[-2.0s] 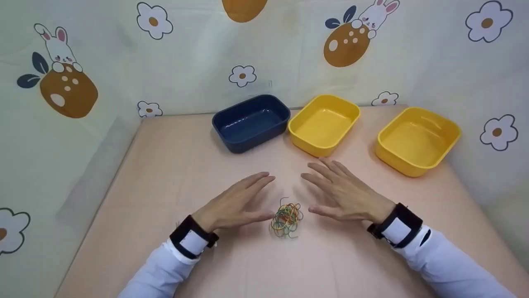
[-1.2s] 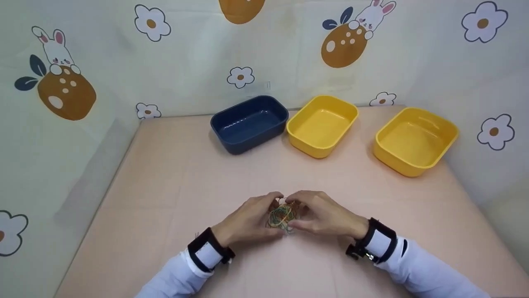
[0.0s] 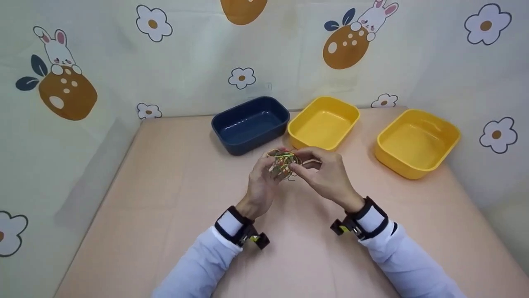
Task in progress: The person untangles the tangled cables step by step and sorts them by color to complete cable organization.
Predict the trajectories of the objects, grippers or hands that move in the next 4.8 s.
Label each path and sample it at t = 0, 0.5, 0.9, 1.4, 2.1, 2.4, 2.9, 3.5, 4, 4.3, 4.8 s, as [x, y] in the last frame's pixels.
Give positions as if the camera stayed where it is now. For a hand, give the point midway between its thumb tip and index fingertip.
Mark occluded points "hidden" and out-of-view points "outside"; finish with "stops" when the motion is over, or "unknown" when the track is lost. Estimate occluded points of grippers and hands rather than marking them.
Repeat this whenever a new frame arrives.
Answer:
tangled bundle of colored wires: [283, 164] [277, 168] [274, 167] [272, 170] [270, 169] [268, 168] [266, 169] [256, 163] stops
red wire: hidden hidden hidden [289, 156] [305, 154] [314, 149] [325, 140] [336, 126] [403, 105] [424, 100] [409, 132]
left hand: [277, 156] [281, 161] [280, 162] [283, 165] [281, 165] [281, 166] [278, 165] [266, 158] stops
right hand: [288, 163] [285, 171] [285, 172] [293, 164] [310, 151] [322, 143] [344, 133] [360, 126] [426, 98] [439, 96] [412, 137]

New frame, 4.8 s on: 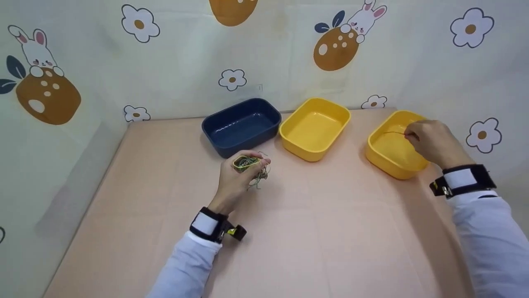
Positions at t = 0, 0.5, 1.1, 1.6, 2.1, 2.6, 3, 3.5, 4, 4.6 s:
tangled bundle of colored wires: [250, 166] [250, 167] [262, 172] [271, 179] [275, 183] [271, 180] [266, 176] [258, 171] stops
red wire: [398, 133] [403, 152] [411, 146] stops
green wire: hidden hidden hidden hidden hidden [294, 162] [293, 162] [295, 155] [301, 152] [302, 152]
left hand: [261, 162] [261, 161] [270, 168] [280, 180] [286, 186] [282, 182] [275, 174] [267, 168] [270, 172] [270, 172]
right hand: [402, 138] [391, 139] [317, 155] [285, 174] [286, 175] [297, 163] [306, 157] [316, 149] [324, 144] [318, 146]

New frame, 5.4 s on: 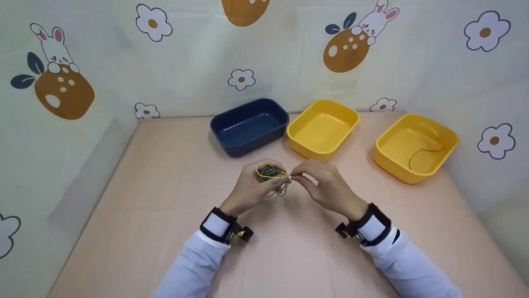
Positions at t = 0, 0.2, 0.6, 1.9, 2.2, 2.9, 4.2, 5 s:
green wire: [309, 164] [304, 167] [312, 160] [324, 151] [323, 152] [307, 160] [305, 166] [300, 171]
left hand: [283, 177] [285, 178] [281, 176] [282, 175] [279, 170] [274, 168] [284, 178] [283, 176]
right hand: [289, 179] [296, 174] [309, 164] [325, 151] [325, 152] [308, 164] [306, 166] [298, 174]

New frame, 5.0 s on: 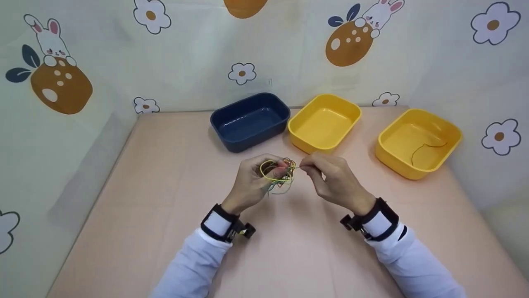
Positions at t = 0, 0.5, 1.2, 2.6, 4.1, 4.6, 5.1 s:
tangled bundle of colored wires: [278, 173] [279, 174] [280, 176] [262, 161] [249, 142] [271, 150] [274, 152]
green wire: [301, 167] [310, 177] [308, 185] [371, 101] [327, 134] [342, 124] [342, 124]
left hand: [284, 172] [285, 173] [286, 175] [267, 159] [256, 139] [277, 147] [280, 148]
right hand: [299, 170] [296, 166] [295, 166] [375, 104] [324, 132] [302, 141] [290, 157]

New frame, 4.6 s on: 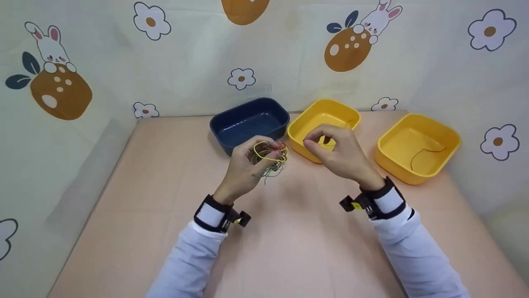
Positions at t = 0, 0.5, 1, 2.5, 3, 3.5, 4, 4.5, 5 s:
tangled bundle of colored wires: [270, 156] [274, 158] [269, 158] [258, 157] [250, 153] [245, 151] [236, 147] [217, 138] [204, 135]
yellow wire: hidden hidden [300, 155] [338, 138] [356, 127] [361, 119] [372, 114] [365, 111] [286, 117]
green wire: hidden hidden hidden hidden [302, 134] [296, 131] [282, 130] [252, 127] [248, 122]
left hand: [276, 153] [279, 154] [277, 156] [269, 155] [260, 152] [253, 149] [246, 144] [227, 135] [216, 128]
right hand: [301, 147] [290, 163] [303, 159] [359, 124] [379, 113] [392, 106] [407, 103] [403, 102] [304, 107]

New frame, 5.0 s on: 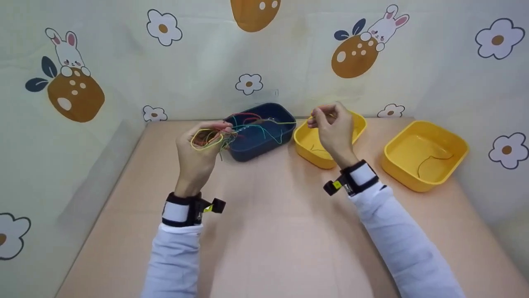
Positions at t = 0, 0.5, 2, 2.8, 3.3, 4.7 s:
tangled bundle of colored wires: [213, 138] [219, 139] [247, 148] [250, 150] [246, 149] [232, 142]
yellow wire: [293, 123] [267, 114] [274, 128] stops
green wire: [256, 127] [259, 130] [287, 147] [292, 152] [299, 142] [343, 99]
left hand: [225, 132] [231, 135] [258, 143] [253, 143] [245, 143] [242, 138]
right hand: [311, 112] [272, 121] [300, 161] [308, 162] [327, 148] [361, 116]

